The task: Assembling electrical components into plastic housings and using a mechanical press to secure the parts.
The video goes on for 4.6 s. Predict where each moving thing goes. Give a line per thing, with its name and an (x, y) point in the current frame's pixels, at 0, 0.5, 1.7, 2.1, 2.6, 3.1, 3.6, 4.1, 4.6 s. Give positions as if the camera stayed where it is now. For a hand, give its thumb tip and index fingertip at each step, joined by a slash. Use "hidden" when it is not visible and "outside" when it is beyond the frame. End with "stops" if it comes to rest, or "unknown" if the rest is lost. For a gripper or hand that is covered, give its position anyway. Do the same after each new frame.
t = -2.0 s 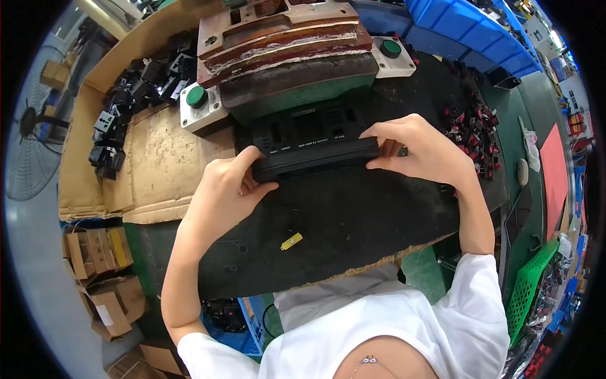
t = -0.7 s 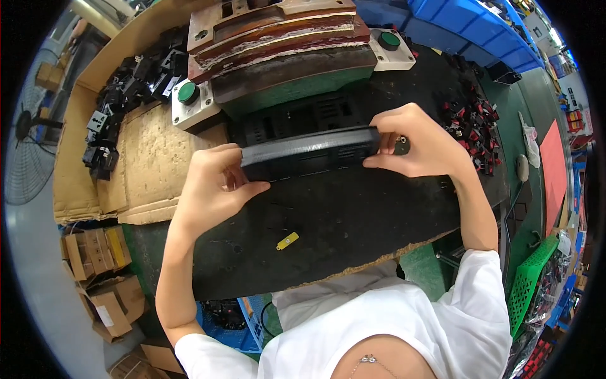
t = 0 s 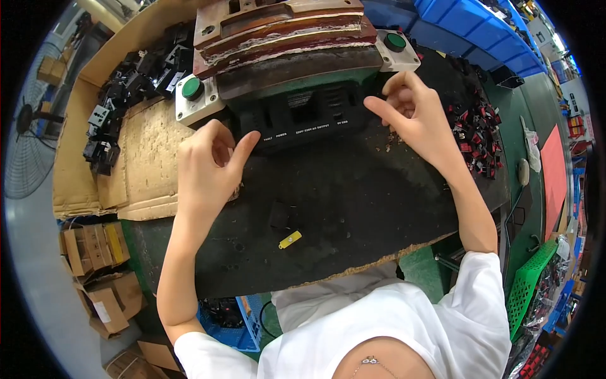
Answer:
black component with yellow strip: (288, 235) (288, 235) (288, 235) (288, 235) (288, 235) (288, 235) (304, 219) stops
left hand: (256, 136)/(229, 153) (271, 155)/(238, 160) (275, 155)/(246, 152) (279, 153)/(241, 155) (265, 147)/(234, 146) (284, 259)/(316, 200) (298, 225)/(317, 186) (293, 214)/(306, 187) (289, 208)/(302, 185)
right hand: (367, 106)/(389, 103) (358, 138)/(382, 122) (350, 135)/(379, 116) (354, 133)/(383, 119) (353, 126)/(378, 106) outside outside outside outside

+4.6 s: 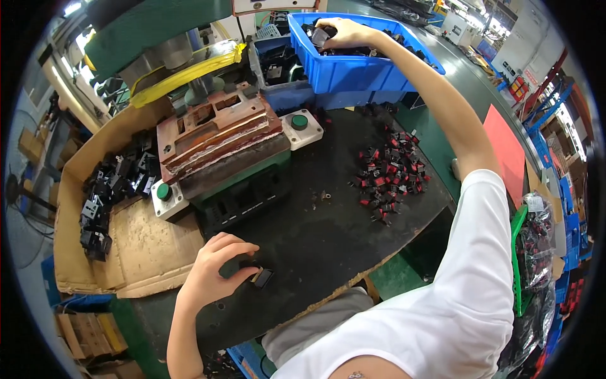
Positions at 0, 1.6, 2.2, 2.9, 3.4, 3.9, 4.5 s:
handful of black components: (322, 36) hidden (269, 229) (267, 242) stops
left hand: (252, 270)/(255, 251) (262, 292)/(241, 266) (260, 299)/(247, 274) (269, 289)/(245, 275) (287, 308)/(281, 288) (266, 296)/(241, 273) (261, 300)/(221, 270)

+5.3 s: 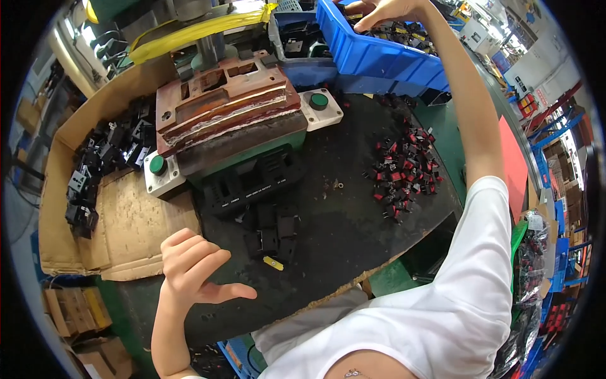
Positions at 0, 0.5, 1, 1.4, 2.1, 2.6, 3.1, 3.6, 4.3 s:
handful of black components: hidden hidden hidden hidden (334, 15) (337, 9) (347, 0) (412, 8) (276, 226)
right hand: (357, 32)/(335, 1) (347, 35)/outside (337, 32)/(341, 26) (331, 41)/(339, 29) (336, 35)/(341, 29) (331, 28)/(322, 6) (339, 16)/(338, 6) outside (296, 235)/(249, 213)

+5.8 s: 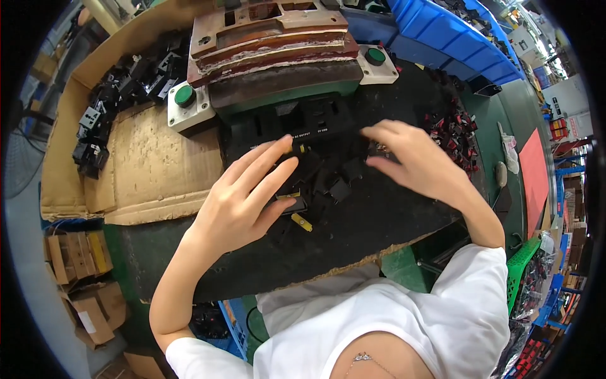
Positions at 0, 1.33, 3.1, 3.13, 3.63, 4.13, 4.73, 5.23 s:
black plastic faceplate: (289, 121) (289, 121) (289, 121) (289, 121) (289, 121) (276, 127) (275, 121) (279, 113)
handful of black components: hidden outside (295, 181) (294, 177) (308, 177) stops
left hand: (286, 195)/(293, 163) (268, 277)/(298, 238) (227, 159)/(224, 156) (232, 156)/(229, 154) (231, 189)/(221, 175) (238, 261)/(230, 238) (152, 109)/(141, 104) (165, 95)/(156, 92)
right hand: (375, 156)/(369, 134) outside (341, 166)/(337, 150) (325, 176)/(323, 160) (303, 161)/(293, 136) (306, 136)/(306, 124) (305, 131)/(304, 117) (300, 112)/(302, 101)

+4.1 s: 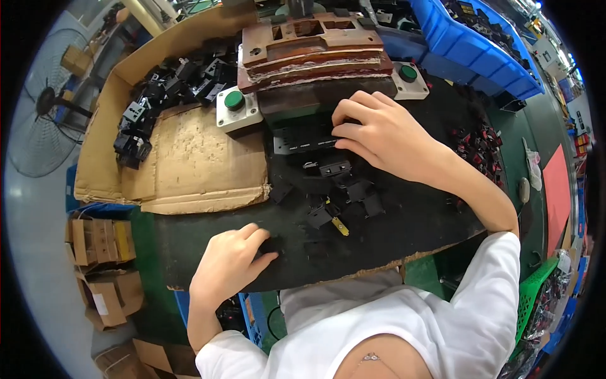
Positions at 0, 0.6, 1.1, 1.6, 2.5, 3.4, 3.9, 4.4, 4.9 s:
black plastic faceplate: (317, 135) (317, 129) (321, 121) (292, 34) (306, 29) stops
black power socket: hidden hidden (195, 101) (200, 98) (199, 54) (295, 20) (297, 25) (307, 23) (307, 23)
red rocker switch: hidden hidden hidden hidden (462, 87) (437, 85) stops
left hand: (270, 258)/(265, 235) (195, 110)/(185, 104) (207, 98)/(198, 94) (211, 96)/(202, 84) (184, 44)/(195, 34) (299, 28)/(292, 10) (300, 30)/(294, 17) (307, 165)/(346, 162) (298, 96)/(312, 62)
right hand: (343, 145)/(344, 134) (343, 140)/(342, 128) (339, 122)/(342, 113) (319, 33)/(316, 27) (465, 86)/(464, 83) (437, 92)/(442, 83) (437, 90)/(442, 81) (435, 88)/(434, 73) (438, 82)/(434, 77)

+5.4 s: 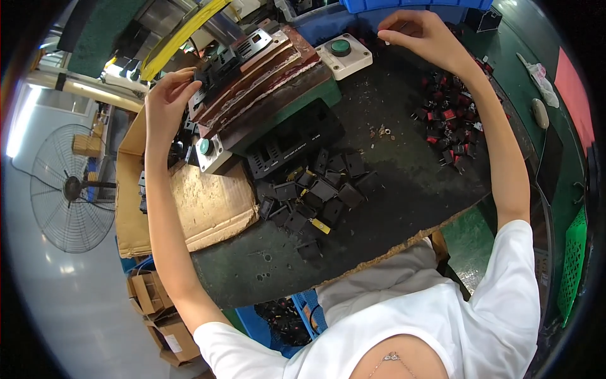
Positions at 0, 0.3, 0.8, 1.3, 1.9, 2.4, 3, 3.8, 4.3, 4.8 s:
red rocker switch: (385, 37) (385, 37) (383, 40) (375, 33) (276, 32) (277, 25) (279, 22) (275, 27) hidden hidden
left hand: (195, 84)/(192, 75) (202, 79)/(199, 71) (204, 81)/(201, 73) (198, 149)/(198, 136) (220, 165)/(211, 148) (229, 165)/(218, 147) (228, 169)/(213, 147) (228, 164)/(204, 143) (212, 164)/(183, 144) (200, 163)/(163, 148)
right hand: (382, 35)/(381, 30) (383, 34)/(382, 30) (383, 39)/(380, 33) (390, 28)/(366, 20) (277, 40)/(258, 27) (270, 30)/(263, 22) (270, 32)/(265, 26) (361, 46)/(364, 44) (360, 45)/(366, 43) (249, 62)/(243, 48)

